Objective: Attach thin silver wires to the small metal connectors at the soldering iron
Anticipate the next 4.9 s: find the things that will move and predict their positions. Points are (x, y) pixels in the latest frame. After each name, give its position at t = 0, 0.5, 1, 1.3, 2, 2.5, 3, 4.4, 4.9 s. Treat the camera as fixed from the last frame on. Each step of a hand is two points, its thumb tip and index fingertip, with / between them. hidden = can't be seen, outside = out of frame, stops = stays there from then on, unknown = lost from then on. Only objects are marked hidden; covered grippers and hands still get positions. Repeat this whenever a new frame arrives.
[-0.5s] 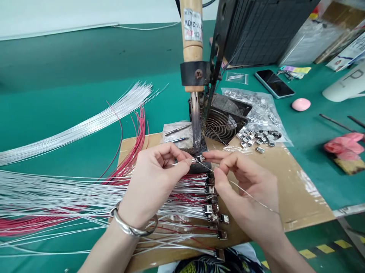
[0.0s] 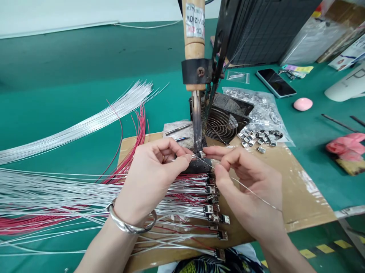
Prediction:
thin silver solder wire: (250, 191) (250, 191) (250, 190) (249, 191) (250, 193) (250, 195) (251, 197) (242, 201) (244, 203)
small metal connector with white leads: (200, 155) (200, 154) (200, 154) (199, 155) (200, 155) (200, 155) (201, 156) (205, 185) (205, 186)
single red wire: hidden hidden hidden hidden hidden hidden hidden (142, 121) (168, 178)
left hand: (198, 156)/(188, 161) (197, 155)/(188, 161) (196, 155)/(188, 160) (195, 157)/(188, 161) (198, 158)/(189, 164) (197, 159)/(189, 165) (196, 160)/(189, 166) (153, 126)/(150, 130) (176, 177)/(171, 179)
right hand: (215, 170)/(220, 178) (215, 169)/(220, 177) (213, 168)/(217, 176) (214, 168)/(217, 176) (214, 168)/(217, 176) (213, 168)/(216, 176) (213, 167)/(215, 174) (206, 180)/(210, 194) (208, 180)/(209, 192)

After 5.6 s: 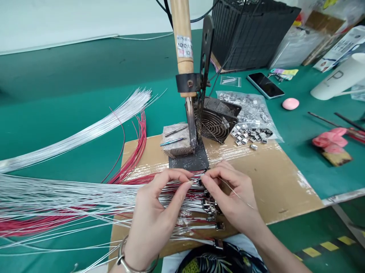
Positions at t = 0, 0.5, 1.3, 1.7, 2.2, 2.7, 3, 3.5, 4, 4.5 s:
thin silver solder wire: (236, 194) (248, 198) (242, 189) (242, 188) (238, 186) (237, 186) (239, 188) (240, 209) (239, 201) (240, 201)
small metal connector with white leads: (201, 180) (201, 174) (198, 154) (198, 153) (197, 153) (198, 153) (198, 155) (198, 176) (201, 177) (201, 177)
single red wire: (188, 178) (185, 176) (178, 159) (178, 159) (177, 158) (178, 158) (178, 159) (185, 175) hidden hidden
left hand: (188, 182)/(190, 186) (189, 174)/(191, 178) (189, 156)/(190, 159) (188, 156)/(190, 159) (188, 155)/(189, 159) (188, 155)/(190, 159) (189, 157)/(191, 161) (188, 174)/(191, 178) (109, 136)/(107, 132) (93, 121)/(86, 120)
right hand: (204, 176)/(205, 187) (223, 167)/(212, 160) (210, 166)/(216, 173) (209, 164)/(214, 171) (209, 163)/(213, 171) (208, 163)/(211, 170) (209, 165)/(211, 171) (210, 183)/(213, 191) (217, 178)/(218, 188) (217, 177)/(217, 189)

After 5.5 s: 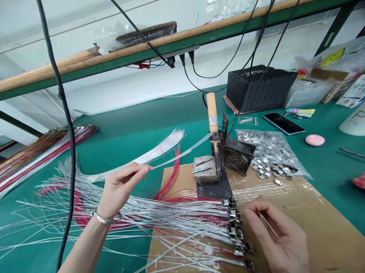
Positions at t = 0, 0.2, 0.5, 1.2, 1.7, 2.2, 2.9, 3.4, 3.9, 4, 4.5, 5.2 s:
thin silver solder wire: (273, 229) (257, 239) (262, 246) (285, 241) (260, 245) (257, 239) hidden hidden (251, 223) (249, 222) (254, 228) (254, 228)
small bunch of silver-white wires: (155, 167) (171, 201) (182, 210) (199, 209) (208, 212) (210, 217) (187, 189) (188, 196) (190, 204) (194, 207) (214, 213) (215, 212)
left hand: (148, 171)/(151, 171) (159, 202)/(165, 201) (168, 214)/(176, 212) (198, 212)/(201, 221) (204, 213)/(207, 221) (206, 212)/(203, 231) (169, 178)/(162, 197) unknown
right hand: (248, 209)/(247, 217) (223, 224)/(222, 222) (221, 217)/(221, 228) (247, 213)/(248, 223) (222, 223)/(227, 235) (220, 218)/(223, 227) unknown

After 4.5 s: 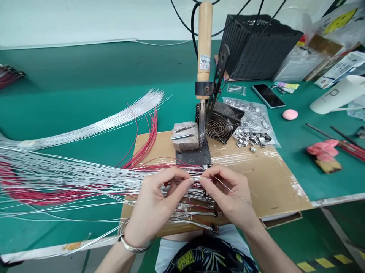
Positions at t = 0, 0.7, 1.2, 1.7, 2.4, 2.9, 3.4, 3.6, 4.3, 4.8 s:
thin silver solder wire: (231, 190) (232, 190) (236, 200) (238, 198) (240, 198) (240, 200) (240, 198) (240, 191) (244, 198) (246, 194)
small bunch of silver-white wires: (193, 178) (195, 178) (195, 181) (195, 180) (197, 181) (198, 180) (200, 177) (201, 177) (202, 179) (203, 182)
left hand: (192, 180)/(193, 186) (194, 180)/(195, 186) (192, 181)/(194, 186) (192, 178)/(192, 186) (196, 182)/(194, 190) (196, 176)/(195, 186) (194, 178)/(198, 182) (196, 179)/(199, 185) (200, 178)/(199, 189) (202, 180)/(202, 190)
right hand: (201, 179)/(204, 185) (205, 177)/(203, 183) (200, 183)/(203, 191) (204, 185)/(206, 191) (206, 183)/(207, 188) (206, 185)/(207, 188) (211, 184)/(214, 193) (212, 178)/(215, 190) (212, 180)/(212, 184) (211, 179)/(211, 184)

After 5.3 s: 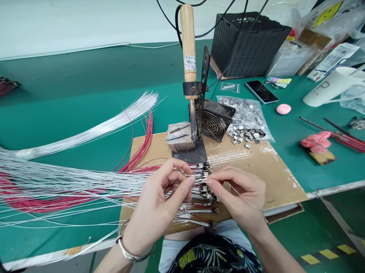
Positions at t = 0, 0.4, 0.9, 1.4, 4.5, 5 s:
thin silver solder wire: (242, 197) (241, 183) (242, 181) (244, 187) hidden hidden
left hand: (195, 177)/(192, 178) (198, 189)/(202, 178) (195, 184)/(200, 186) (194, 182)/(196, 185) unknown
right hand: (207, 181)/(207, 184) (207, 172)/(210, 178) (211, 173)/(219, 184) (209, 179)/(216, 186) unknown

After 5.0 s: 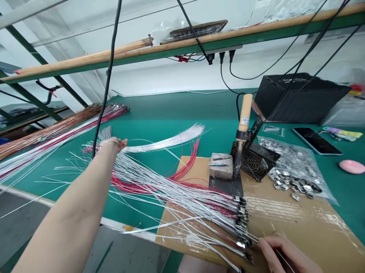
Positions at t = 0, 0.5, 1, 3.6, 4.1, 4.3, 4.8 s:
thin silver solder wire: hidden hidden (296, 272) (283, 255) (272, 244) (272, 239) (272, 235)
small bunch of silver-white wires: hidden hidden (212, 216) (214, 211) (234, 217) (233, 211) (233, 209)

